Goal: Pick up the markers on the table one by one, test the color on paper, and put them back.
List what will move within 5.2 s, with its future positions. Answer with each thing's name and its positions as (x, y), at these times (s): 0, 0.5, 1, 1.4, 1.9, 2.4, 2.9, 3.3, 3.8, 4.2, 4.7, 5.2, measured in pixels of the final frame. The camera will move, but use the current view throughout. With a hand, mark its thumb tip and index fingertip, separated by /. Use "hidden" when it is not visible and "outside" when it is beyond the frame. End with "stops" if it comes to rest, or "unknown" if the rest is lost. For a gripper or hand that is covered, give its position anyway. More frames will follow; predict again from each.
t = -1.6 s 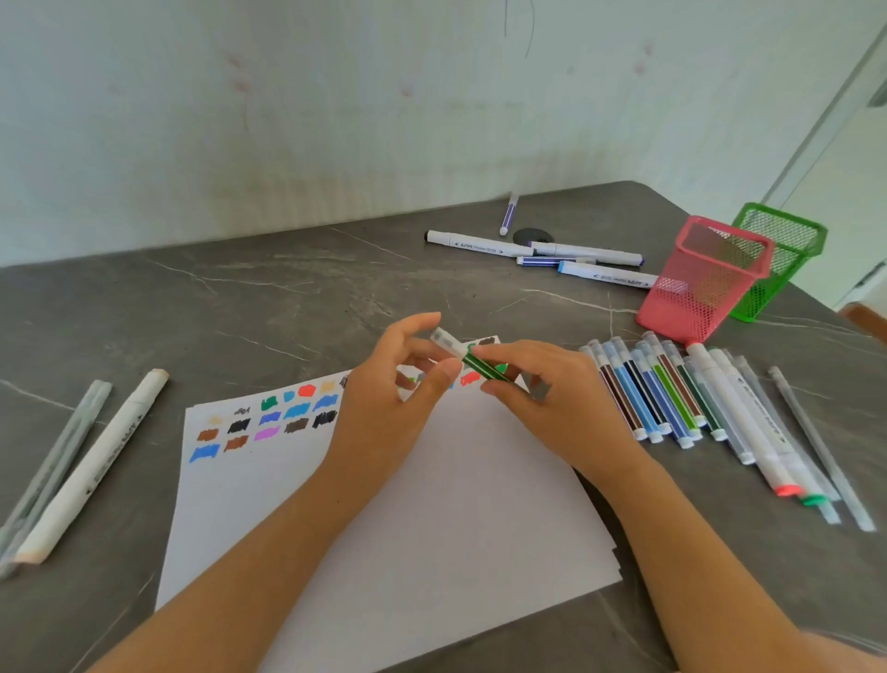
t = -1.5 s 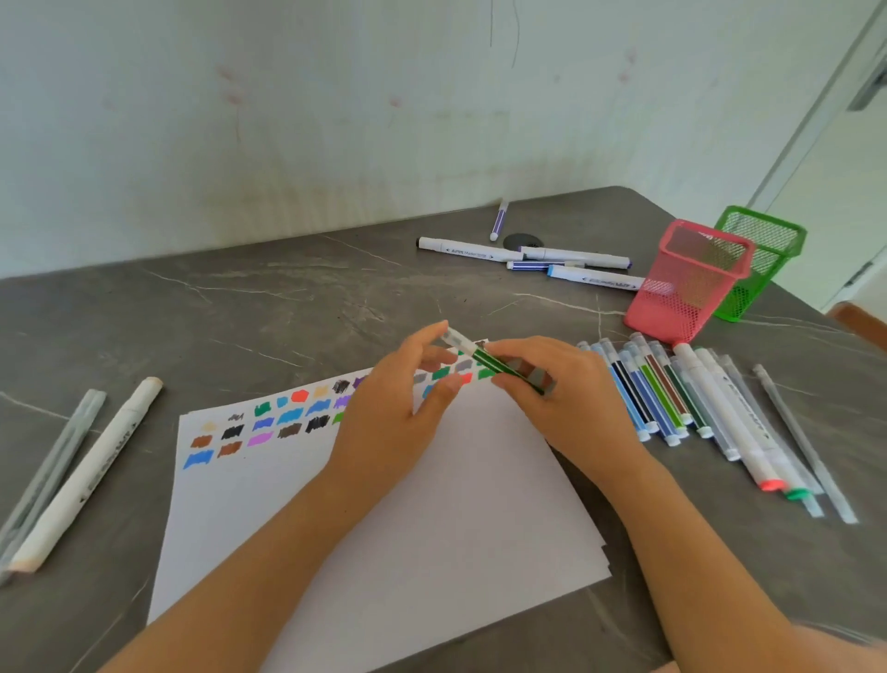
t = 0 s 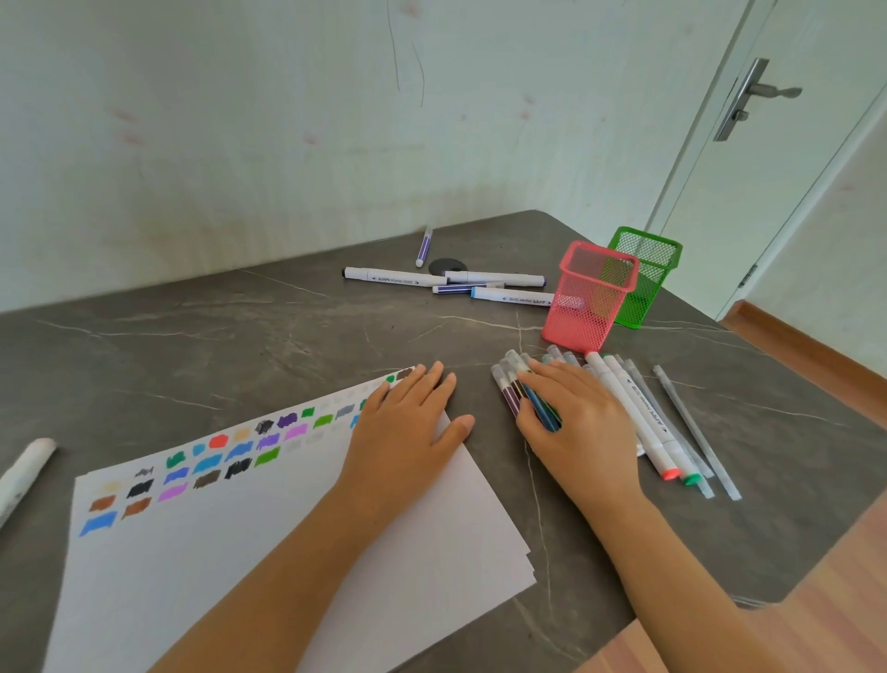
thick white marker with black ends: (394, 276) (394, 276) (394, 276) (388, 281) (362, 323) (242, 381) (194, 451) (197, 456) (307, 393) (283, 406) (163, 456) (188, 461)
left hand: (467, 407)/(453, 355) (391, 363)/(368, 316) (359, 349)/(330, 306) (356, 345)/(321, 301) (332, 344)/(307, 301) (189, 419)/(201, 416) (116, 500)/(142, 493) (114, 509)/(148, 494) (97, 507)/(105, 503) (62, 508)/(62, 463) (23, 517)/(16, 487) (38, 524)/(27, 480)
right hand: (528, 406)/(523, 375) (443, 350)/(438, 311) (394, 309)/(391, 281) (387, 292)/(386, 265) (370, 322)/(349, 298) (294, 415)/(290, 397) (181, 435)/(176, 461) (201, 427)/(182, 468) (297, 379)/(287, 410) (277, 386)/(256, 416) (143, 442)/(118, 465) (150, 469)/(141, 483)

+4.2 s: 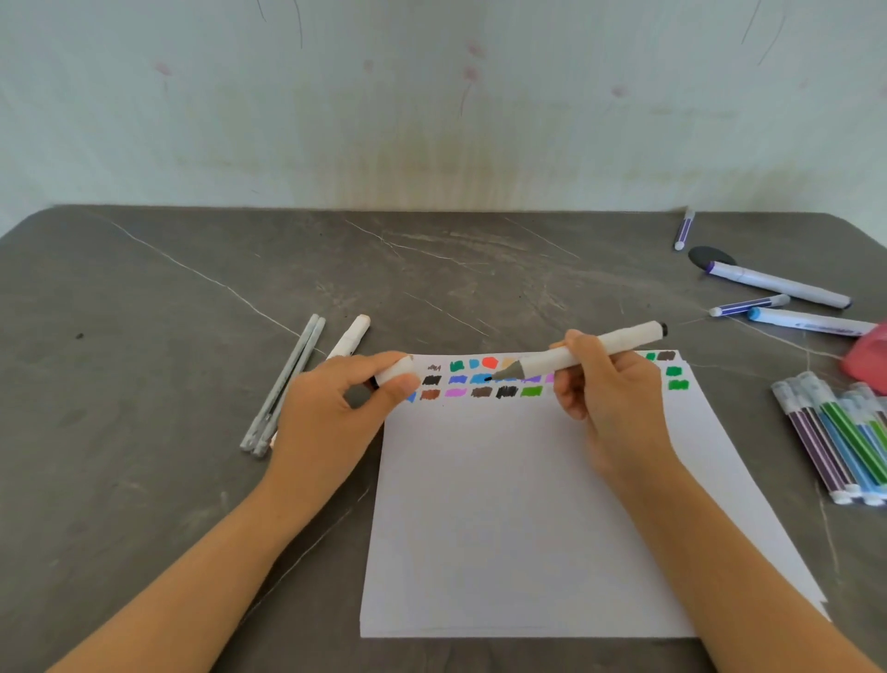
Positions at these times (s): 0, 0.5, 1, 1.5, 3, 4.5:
thick white marker with black ends: (579, 352) (478, 362) (497, 374) (484, 385) (497, 381) (459, 375)
left hand: (412, 376)/(406, 341) (370, 373)/(365, 348) (374, 382)/(372, 345) (381, 390)/(377, 346) (380, 390)/(377, 348) (391, 393)/(392, 364)
right hand: (573, 332)/(551, 354) (462, 345)/(440, 357) (459, 369)/(453, 378) (443, 380)/(439, 387) (457, 371)/(452, 386) (440, 370)/(427, 369)

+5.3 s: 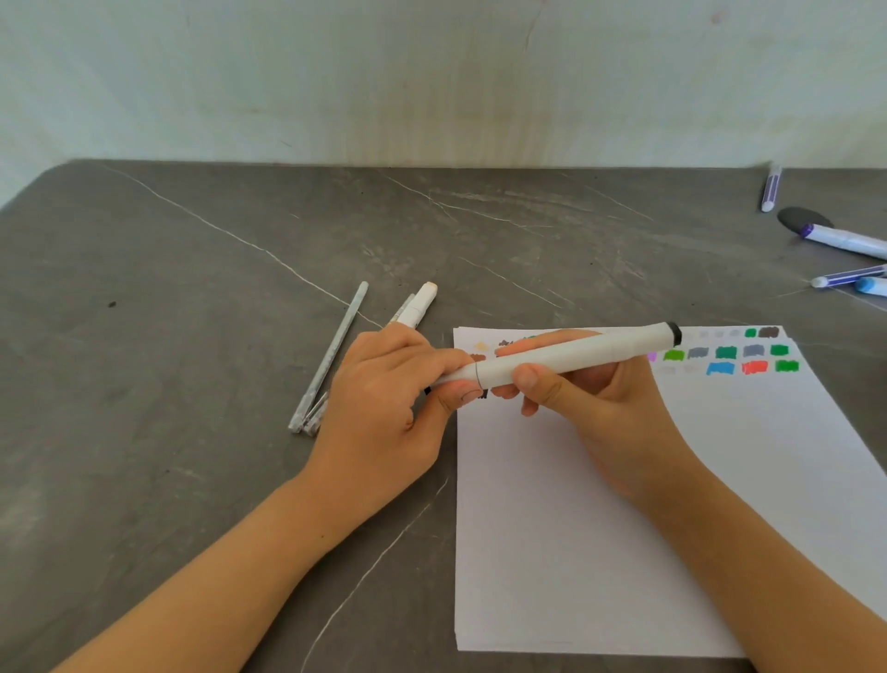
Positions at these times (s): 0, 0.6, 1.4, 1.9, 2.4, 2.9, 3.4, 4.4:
thick white marker with black ends: (554, 358) (527, 330) (848, 398) outside outside outside outside outside
left hand: (475, 372)/(471, 361) (462, 349)/(456, 325) (751, 412)/(708, 351) outside outside/(878, 351) outside/(873, 351) outside/(876, 349) (814, 324)/(756, 314)
right hand: (522, 363)/(501, 342) (563, 342)/(585, 293) (857, 426)/(854, 372) outside outside outside outside (856, 278)/(825, 268)

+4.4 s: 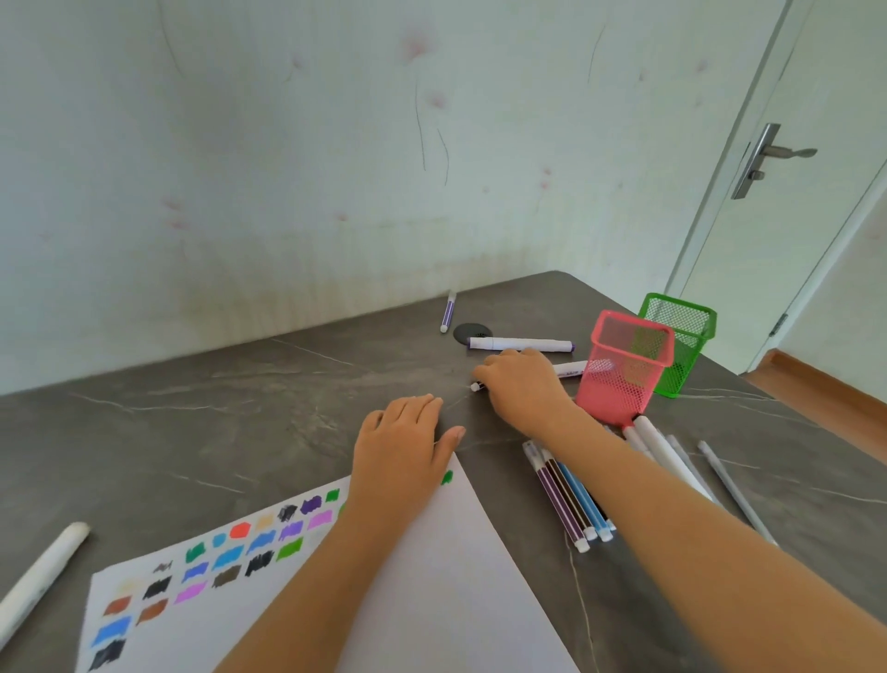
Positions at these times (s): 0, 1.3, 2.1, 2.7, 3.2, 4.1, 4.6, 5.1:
thin dark blue striped marker: (495, 377) (344, 508) (336, 514) (357, 490) (289, 526) (207, 594) (213, 589) (224, 580)
left hand: (457, 433)/(435, 428) (304, 553)/(292, 547) (156, 580)/(157, 560) (159, 583)/(160, 552) (143, 576)/(158, 541) (153, 566)/(157, 542) stops
right hand: (492, 379)/(477, 373) (338, 500)/(334, 492) (315, 469)/(297, 519) (334, 488)/(326, 497) (260, 532)/(249, 541) (174, 597)/(161, 612) (181, 590)/(165, 610) (190, 580)/(181, 597)

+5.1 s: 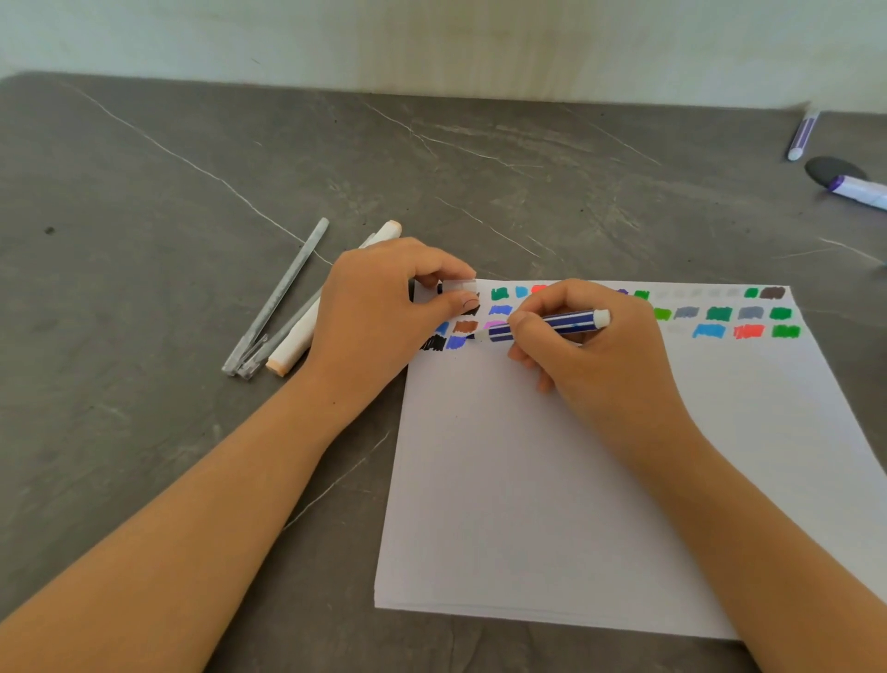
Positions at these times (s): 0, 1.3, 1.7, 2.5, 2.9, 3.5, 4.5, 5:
thin dark blue striped marker: (541, 327) (598, 274) (614, 251) (562, 288) (578, 266) (659, 362) outside outside
left hand: (475, 285)/(468, 264) (468, 267)/(469, 254) (499, 281)/(498, 253) (508, 292)/(500, 283) (521, 271)/(517, 254) (625, 342)/(613, 321) (861, 383)/(814, 297) (862, 383)/(815, 293)
right hand: (517, 312)/(510, 323) (572, 266)/(567, 264) (624, 247)/(599, 223) (563, 291)/(557, 265) (581, 266)/(577, 243) (647, 365)/(650, 343) outside outside

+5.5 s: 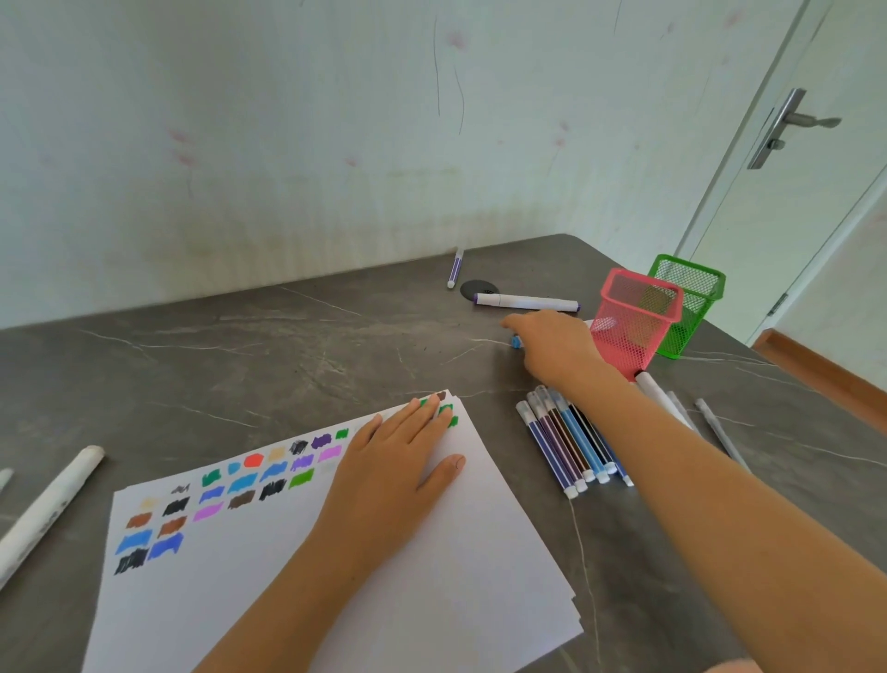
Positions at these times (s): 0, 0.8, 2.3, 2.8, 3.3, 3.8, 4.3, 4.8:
thick white marker with light blue ends: (557, 332) (492, 361) (378, 428) (377, 429) (374, 431) (373, 433) (376, 429) (446, 398)
left hand: (460, 448)/(449, 384) (446, 422)/(419, 363) (272, 478)/(292, 480) (277, 477)/(292, 485) (281, 475)/(288, 500) (280, 474)/(281, 479) (295, 481)/(296, 469) (245, 477)/(220, 531)
right hand: (532, 344)/(506, 319) (466, 365)/(446, 327) (333, 418)/(319, 450) (340, 416)/(322, 446) (338, 417)/(324, 449) (339, 418)/(326, 450) (334, 418)/(326, 456) (398, 394)/(390, 425)

